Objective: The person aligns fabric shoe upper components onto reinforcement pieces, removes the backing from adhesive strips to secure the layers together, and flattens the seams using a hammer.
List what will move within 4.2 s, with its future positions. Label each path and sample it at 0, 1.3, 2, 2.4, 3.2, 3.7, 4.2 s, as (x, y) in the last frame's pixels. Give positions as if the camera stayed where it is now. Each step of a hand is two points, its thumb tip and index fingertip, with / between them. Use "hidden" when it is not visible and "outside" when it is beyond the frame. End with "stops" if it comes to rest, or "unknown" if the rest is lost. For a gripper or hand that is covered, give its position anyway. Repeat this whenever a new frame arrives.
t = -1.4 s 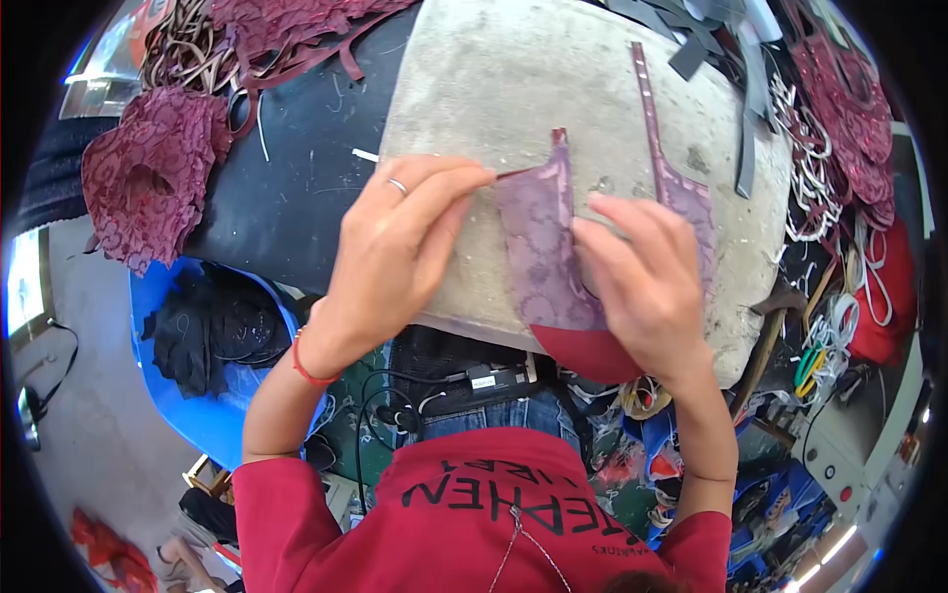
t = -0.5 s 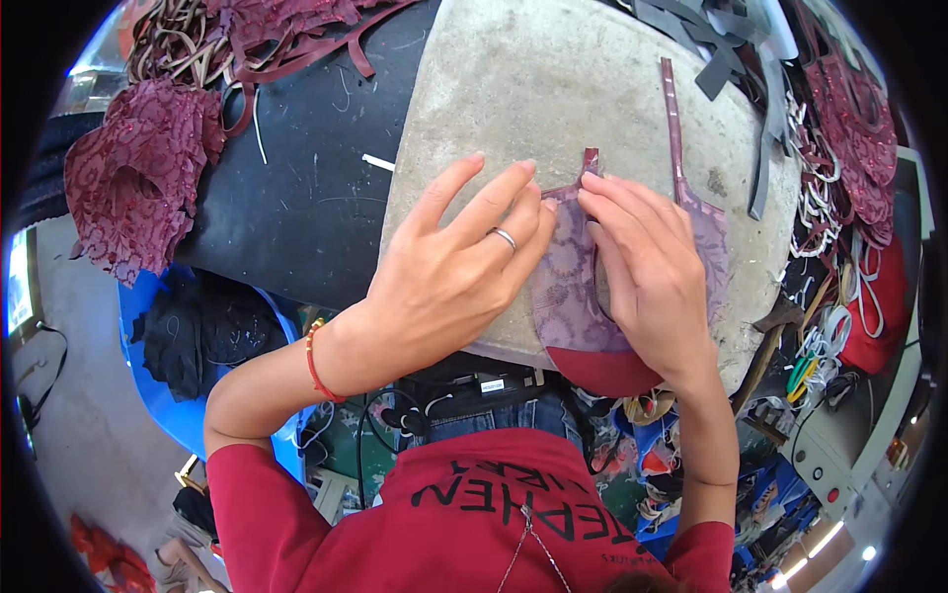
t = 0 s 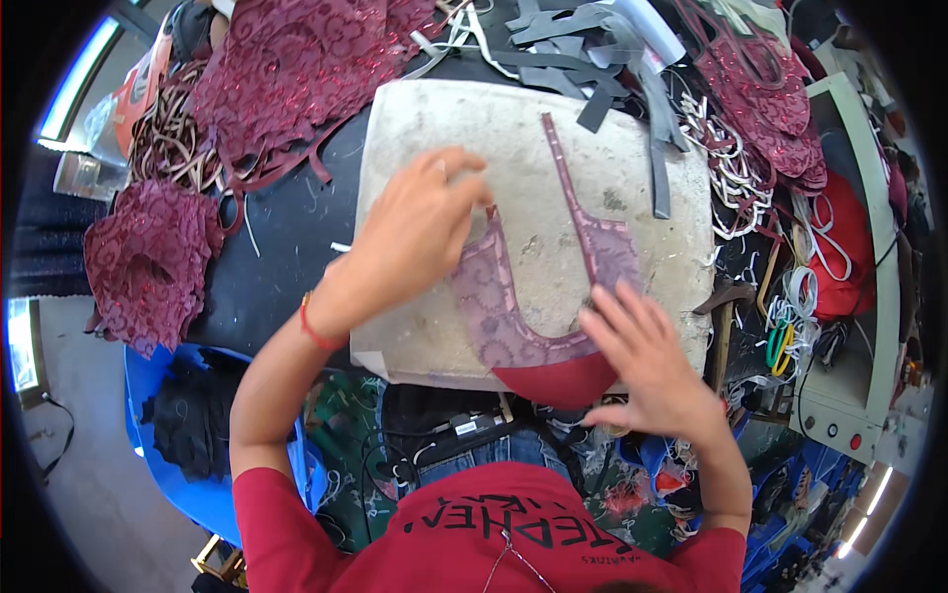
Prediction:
burgundy lace shoe upper with trim: (545, 353) (545, 353) (545, 353) (545, 353) (545, 353) (601, 362) (874, 314)
grey and burgundy U-shaped reinforcement piece: hidden (595, 40) (617, 10) outside (189, 107) (282, 392) (524, 223)
translucent backing film strip: hidden (685, 36) (755, 84) (747, 60) (773, 443) hidden hidden
left hand: (461, 207)/(480, 201) (536, 60)/(544, 47) (551, 4)/(542, 3) outside (105, 118)/(182, 49) (237, 466)/(242, 442) (524, 228)/(492, 214)
right hand: (593, 392)/(586, 319) (714, 32)/(705, 23) (834, 124)/(826, 107) (819, 117)/(813, 105) (774, 449)/(783, 429) (655, 396)/(656, 377) (889, 365)/(896, 344)

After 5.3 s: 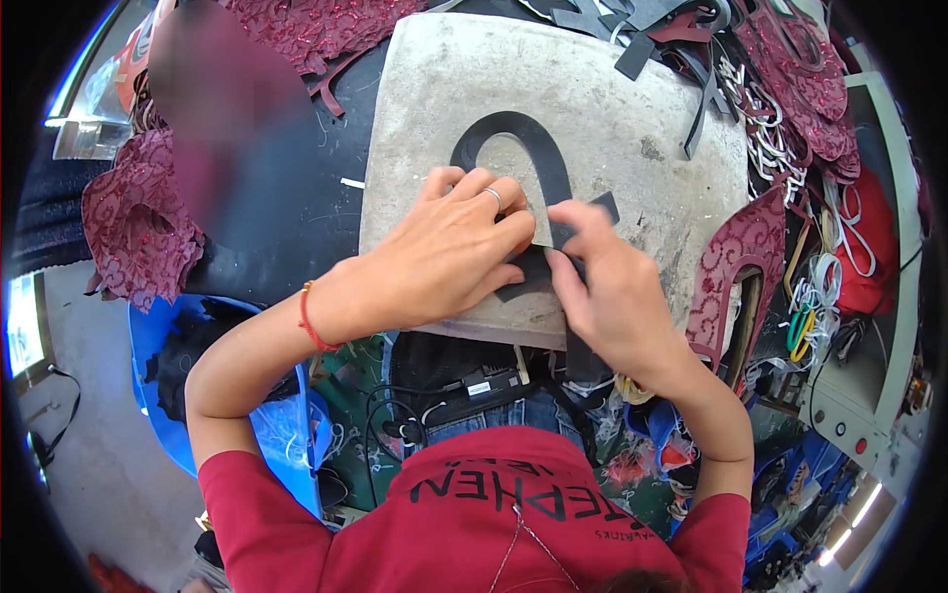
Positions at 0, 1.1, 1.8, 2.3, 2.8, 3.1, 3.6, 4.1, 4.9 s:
burgundy lace shoe upper with trim: (748, 245) (760, 250) (491, 69) (489, 83) (526, 82) (535, 85) (559, 112) (575, 130) (472, 91)
grey and burgundy U-shaped reinforcement piece: (511, 126) (498, 103) stops
left hand: (511, 273)/(517, 244) (559, 238)/(579, 158) (432, 134)/(421, 82) (439, 141)/(437, 120) (522, 158)/(545, 115) (542, 161)/(548, 114) (578, 201)/(544, 115) (578, 196)/(540, 111) (419, 236)/(428, 201)
right hand: (543, 291)/(546, 234) (792, 286)/(797, 275) (585, 89)/(587, 91) (563, 100)/(582, 99) (605, 145)/(620, 137) (602, 253)/(622, 223) (595, 286)/(608, 271) (599, 324)/(607, 317) (519, 249)/(503, 216)

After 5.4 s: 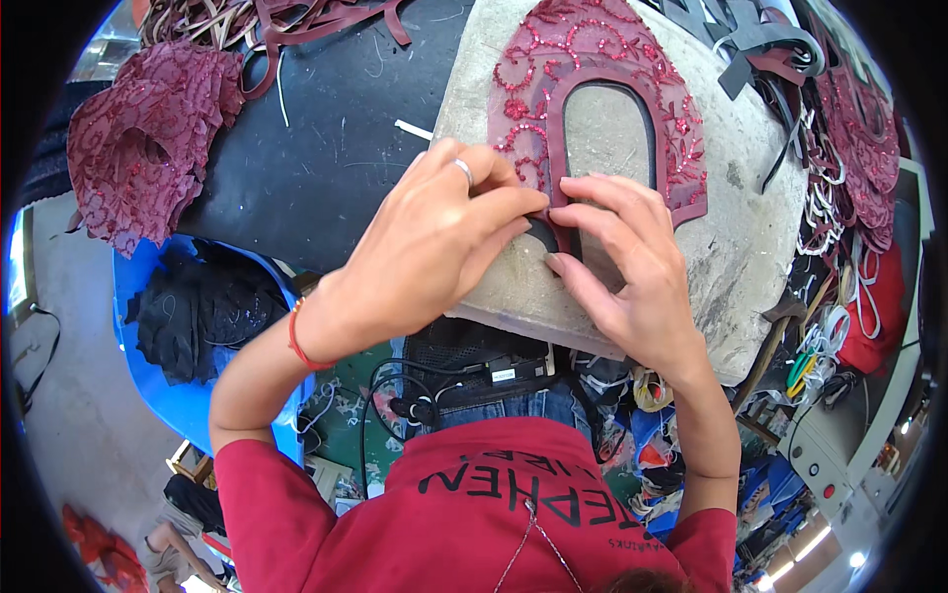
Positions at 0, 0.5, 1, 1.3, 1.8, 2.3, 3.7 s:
wooden-handled hammer: (773, 344) (773, 344) (773, 344) (773, 344) (773, 344) (773, 344) (689, 163)
left hand: (506, 223)/(535, 198) (514, 220)/(534, 204) (524, 217)/(547, 197) (521, 223)/(539, 205) (473, 241)/(534, 208) (469, 272)/(511, 212) (472, 255)/(511, 207)
right hand: (566, 263)/(565, 215) (575, 261)/(568, 224) (592, 245)/(586, 203) (577, 273)/(571, 235) (572, 291)/(566, 257) (540, 279)/(557, 241) (648, 250)/(671, 256)

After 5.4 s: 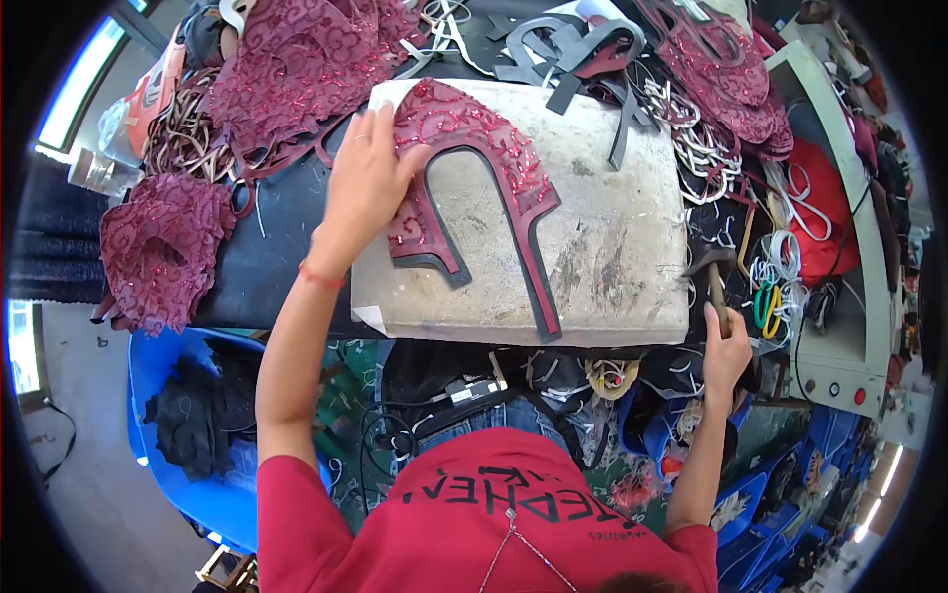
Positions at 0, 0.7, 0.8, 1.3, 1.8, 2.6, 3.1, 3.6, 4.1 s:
burgundy lace shoe upper with trim: (459, 126) (729, 31) (733, 54) (723, 70) hidden hidden hidden hidden hidden
grey and burgundy U-shaped reinforcement piece: (459, 150) (676, 15) (666, 21) hidden hidden hidden hidden hidden hidden
burgundy U-shaped adhesive trim strip: hidden hidden hidden hidden (518, 232) (451, 307) (432, 215) (510, 292) (473, 303)
long white backing paper strip: hidden hidden hidden hidden (518, 232) (452, 314) (434, 214) (510, 303) (472, 304)
left hand: (411, 157)/(400, 118) (309, 217)/(292, 176) (350, 234)/(345, 196) (413, 261)/(426, 227) (380, 287)/(382, 257) (416, 286)/(401, 263) (419, 288)/(415, 285) (355, 278)/(360, 256) (394, 174)/(397, 167)
right hand: (715, 304)/(728, 303) (777, 42)/(784, 50) (783, 77)/(795, 88) (760, 85)/(761, 85) (593, 217)/(572, 194) (444, 269)/(426, 253) (437, 277)/(424, 270) (602, 181)/(602, 151) (414, 169)/(411, 157)

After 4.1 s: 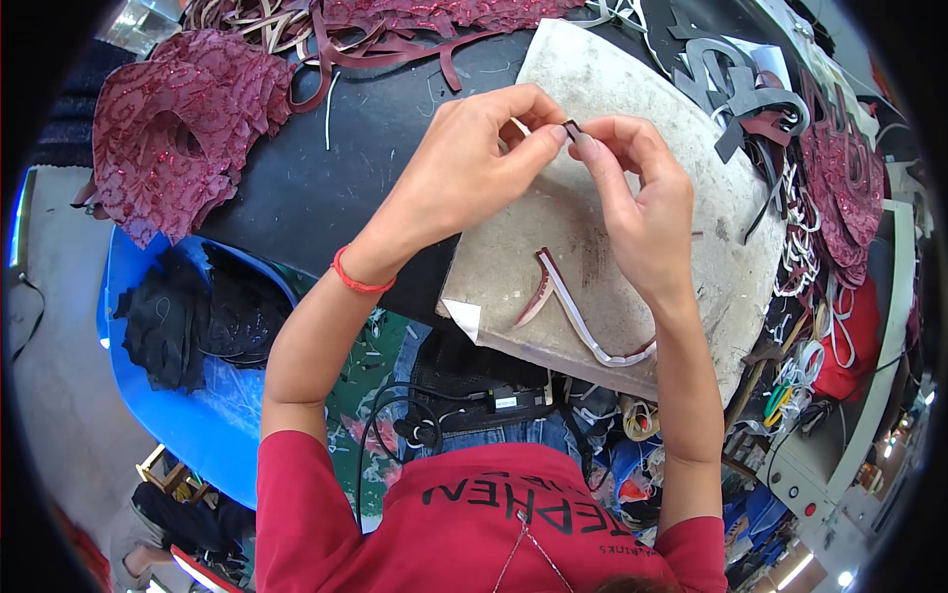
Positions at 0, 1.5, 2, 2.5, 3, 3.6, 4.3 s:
burgundy U-shaped adhesive trim strip: (619, 360) (675, 332) (676, 335) (705, 302) (706, 300) (805, 372) (655, 359)
long white backing paper strip: (619, 362) (641, 363) hidden hidden hidden hidden hidden
short white backing paper strip: hidden (672, 233) (684, 195) (670, 192) (681, 206) (762, 240) hidden
left hand: (556, 140)/(554, 129) (651, 285)/(661, 280) (660, 224)/(671, 222) (645, 251)/(667, 232) (687, 223)/(681, 214) (667, 104)/(685, 116) (694, 284)/(680, 270)
right hand: (586, 148)/(586, 130) (697, 457)/(693, 442) (583, 557)/(590, 555) (701, 203)/(704, 185) (702, 223)/(703, 210) (777, 249)/(777, 239) (693, 333)/(698, 322)

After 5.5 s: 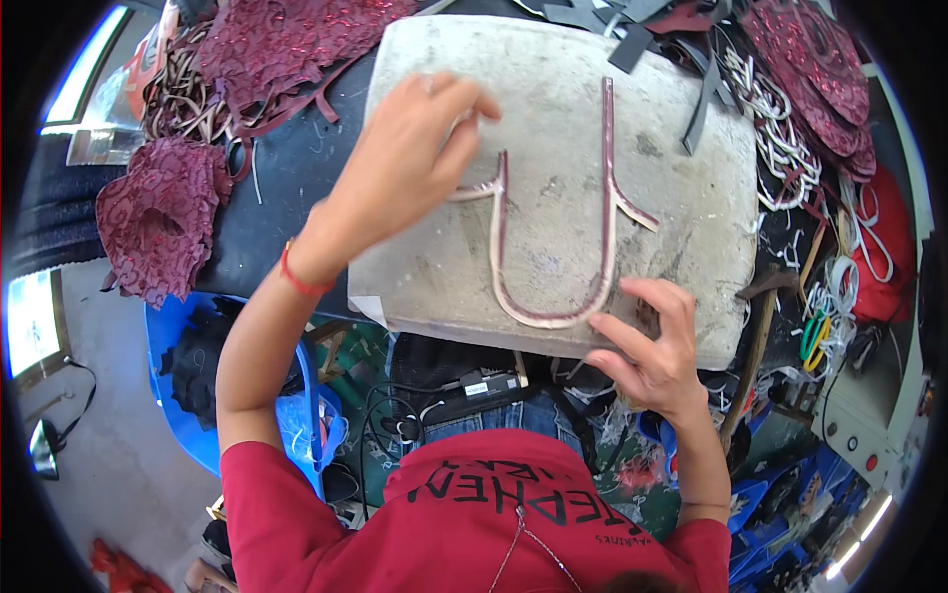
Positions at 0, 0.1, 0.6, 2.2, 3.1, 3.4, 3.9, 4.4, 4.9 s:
burgundy U-shaped adhesive trim strip: (560, 320) (588, 325) stops
burgundy lace shoe upper panel: hidden hidden outside (189, 26) (598, 395) (606, 383) (608, 363) (602, 365) (597, 363)
left hand: (460, 125)/(481, 113) (427, 187)/(448, 171) (228, 13)/(227, 4) (121, 97)/(118, 90) (491, 276)/(498, 221) (499, 265)/(509, 224) (501, 244)/(512, 216) (503, 248)/(522, 219) (515, 282)/(522, 215)
right hand: (588, 359)/(601, 319) (600, 364)/(617, 327) (667, 323)/(690, 285) outside (653, 367)/(659, 348) (654, 360)/(664, 343) (653, 336)/(666, 319) (625, 355)/(649, 333) (616, 356)/(643, 331)

